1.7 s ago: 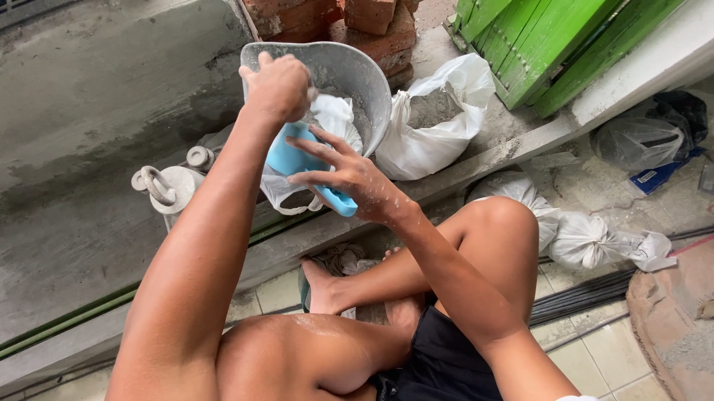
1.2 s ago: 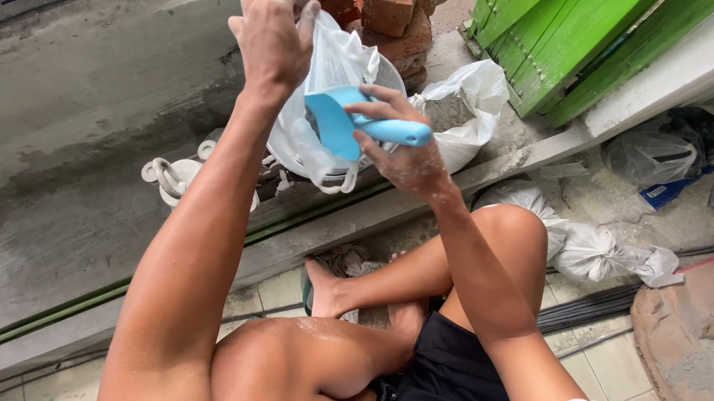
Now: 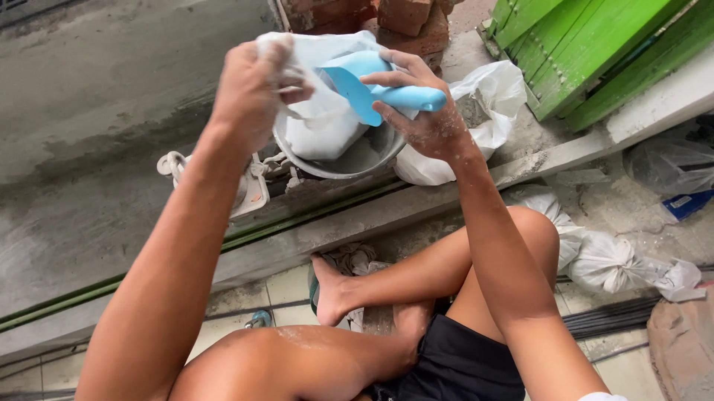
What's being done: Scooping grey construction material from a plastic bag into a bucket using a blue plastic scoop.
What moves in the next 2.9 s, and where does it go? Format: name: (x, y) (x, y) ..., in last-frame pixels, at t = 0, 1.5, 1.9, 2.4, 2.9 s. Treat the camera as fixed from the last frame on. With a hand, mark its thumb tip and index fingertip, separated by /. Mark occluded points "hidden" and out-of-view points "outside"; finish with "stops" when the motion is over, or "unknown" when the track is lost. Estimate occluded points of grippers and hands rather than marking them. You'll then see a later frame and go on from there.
blue plastic scoop: (368, 89) (374, 90) (407, 74) (553, 78) (536, 116)
white plastic bag of cement: (321, 102) (330, 102) (325, 109) (342, 107) (332, 112)
left hand: (288, 38)/(295, 67) (305, 56)/(308, 53) (276, 59)/(268, 50) (293, 58)/(277, 49) (269, 64)/(252, 53)
right hand: (373, 105)/(365, 81) (381, 83)/(381, 72) (442, 64)/(434, 51) (619, 90)/(600, 75) (553, 108)/(556, 102)

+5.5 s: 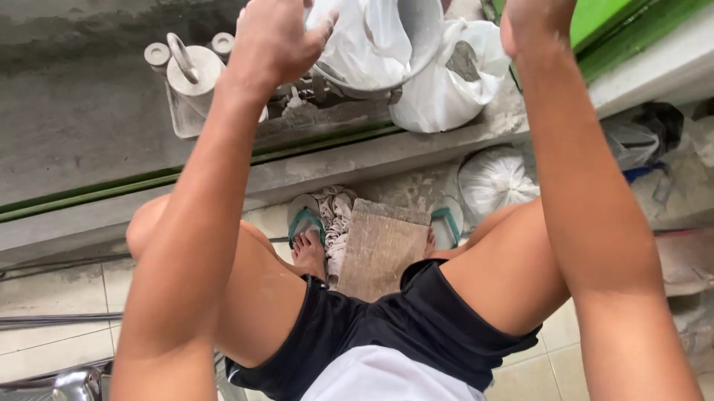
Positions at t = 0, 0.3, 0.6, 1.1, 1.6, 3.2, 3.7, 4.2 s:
blue plastic scoop: hidden outside outside outside (399, 33) (412, 2) outside (412, 5)
white plastic bag of cement: hidden (368, 35) (368, 19) (362, 26) (353, 17) hidden (361, 33) (370, 21)
right hand: outside outside outside (427, 9)/outside (395, 57)/(384, 20) (399, 30)/outside outside (400, 23)/outside

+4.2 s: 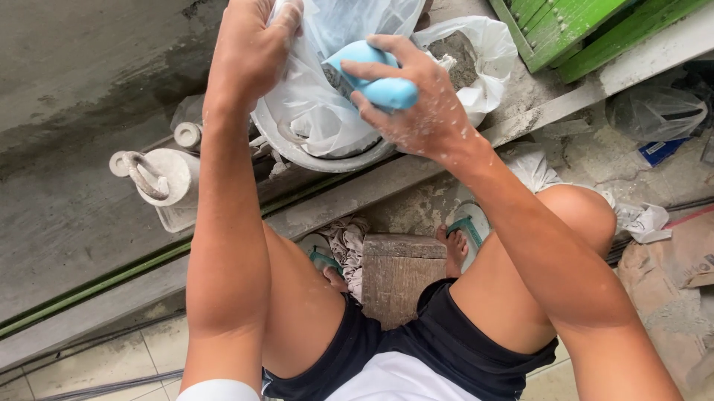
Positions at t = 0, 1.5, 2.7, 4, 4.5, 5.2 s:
blue plastic scoop: (366, 71) (578, 34) (414, 32) (375, 60) (511, 22) (536, 60)
white plastic bag of cement: (324, 87) (336, 83) (312, 95) (311, 100) (326, 77) (331, 81)
left hand: (293, 8)/(288, 40) outside (280, 93)/(285, 125) (298, 89)/(307, 129) (268, 58)/(279, 101) (259, 52)/(282, 75)
right hand: (356, 94)/(346, 65) (646, 42)/(625, 11) (444, 53)/outside (416, 54)/(406, 31) (587, 33)/(561, 2) (544, 75)/(573, 35)

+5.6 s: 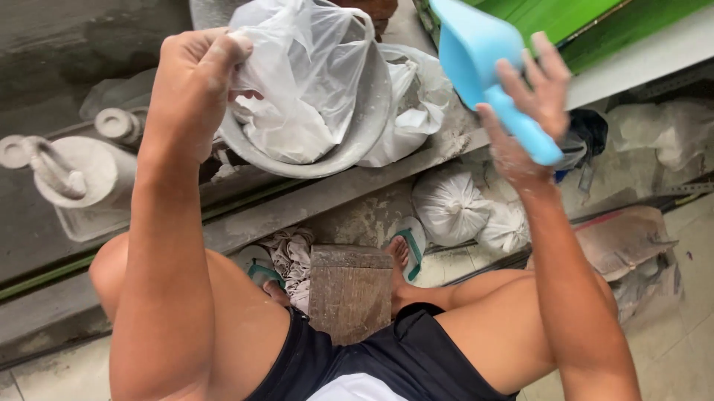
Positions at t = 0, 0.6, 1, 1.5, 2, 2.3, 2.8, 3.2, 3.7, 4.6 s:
blue plastic scoop: (486, 69) (347, 78) (290, 120) (341, 166) (313, 133) (339, 101) (317, 101) (323, 90) (324, 93) (369, 63)
white plastic bag of cement: (299, 87) (272, 105) (276, 127) (254, 86) (273, 136) (302, 138) (280, 138) (290, 123) (311, 127) (311, 120)
left hand: (245, 41)/(241, 83) (206, 54)/(176, 96) (337, 3)/outside (340, 52)/(349, 22) (313, 33)/(315, 28) outside (305, 70)/(250, 0) (239, 96)/(242, 110) (282, 61)/(292, 91) (247, 47)/(255, 79)
right hand: (483, 100)/(504, 66) (358, 111)/(351, 64) (299, 151)/(263, 143) (326, 169)/(294, 157) (320, 162)/(290, 139) (335, 107)/(325, 74) (310, 128)/(294, 99) (332, 120)/(313, 98) (324, 93)/(330, 82) (419, 52)/(396, 30)

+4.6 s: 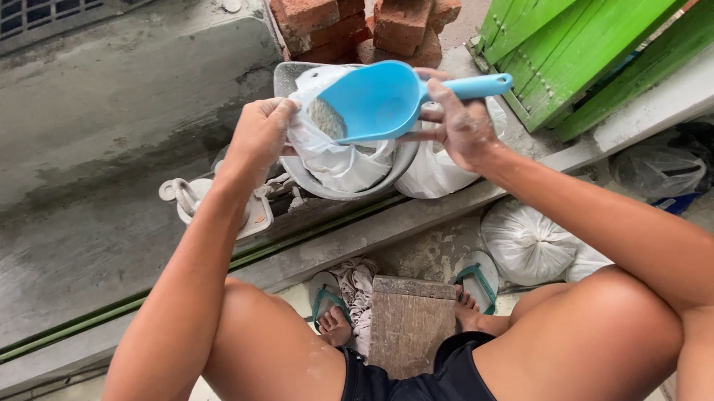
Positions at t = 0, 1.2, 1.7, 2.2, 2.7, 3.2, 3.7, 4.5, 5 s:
blue plastic scoop: (390, 100) (503, 103) (508, 59) (382, 111) (359, 124) (379, 95) (550, 48) (538, 69) (394, 101)
white plastic bag of cement: (340, 147) (357, 133) (351, 131) (338, 151) (339, 154) (343, 150) (351, 127) (351, 129) (337, 159)
left hand: (298, 102)/(303, 123) (345, 156)/(326, 196) (319, 136)/(320, 167) (311, 102)/(301, 139) (317, 110)/(309, 145) (318, 110)/(318, 146) (307, 102)/(309, 130) (326, 128)/(326, 138) (306, 125)/(308, 146)
right hand: (428, 84)/(413, 72) (510, 111)/(511, 83) (532, 63)/(547, 28) (407, 123)/(397, 95) (363, 129)/(355, 114) (416, 82)/(403, 70) (611, 39)/(599, 31) (550, 83)/(571, 59) (428, 106)/(426, 71)

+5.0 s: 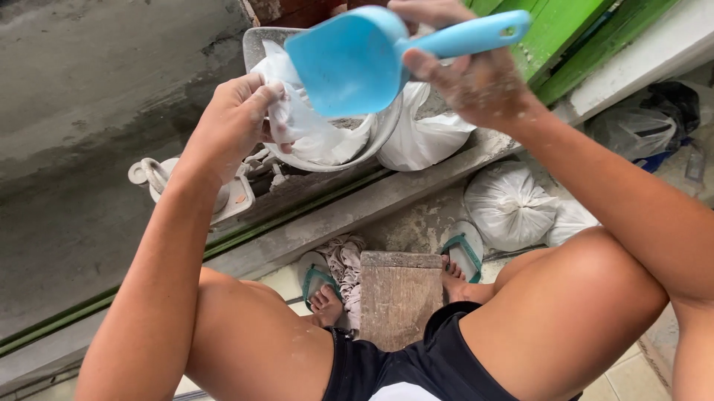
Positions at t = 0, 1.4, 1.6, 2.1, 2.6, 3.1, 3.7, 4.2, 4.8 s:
blue plastic scoop: (374, 58) (373, 101) stops
white plastic bag of cement: (318, 128) (309, 103) stops
white plastic bag of cement: (424, 134) (423, 113) (428, 107) (425, 102) (437, 104) (438, 117) (443, 105) (457, 101) (486, 91)
left hand: (282, 87)/(286, 110) (445, 178)/(451, 153) (411, 158)/(416, 126) (428, 135)/(401, 124) (428, 144)/(395, 110) (435, 125)/(404, 98) (429, 145)/(399, 103) (432, 142)/(399, 105) (441, 132)/(425, 99)
right hand: (410, 58)/(407, 20) (471, 139)/(448, 123) (466, 142)/(444, 128) (455, 133)/(462, 132) (489, 123)/(483, 104) (492, 164)/(491, 157) (470, 123)/(485, 58) (529, 73)/(527, 81) (572, 56)/(564, 67)

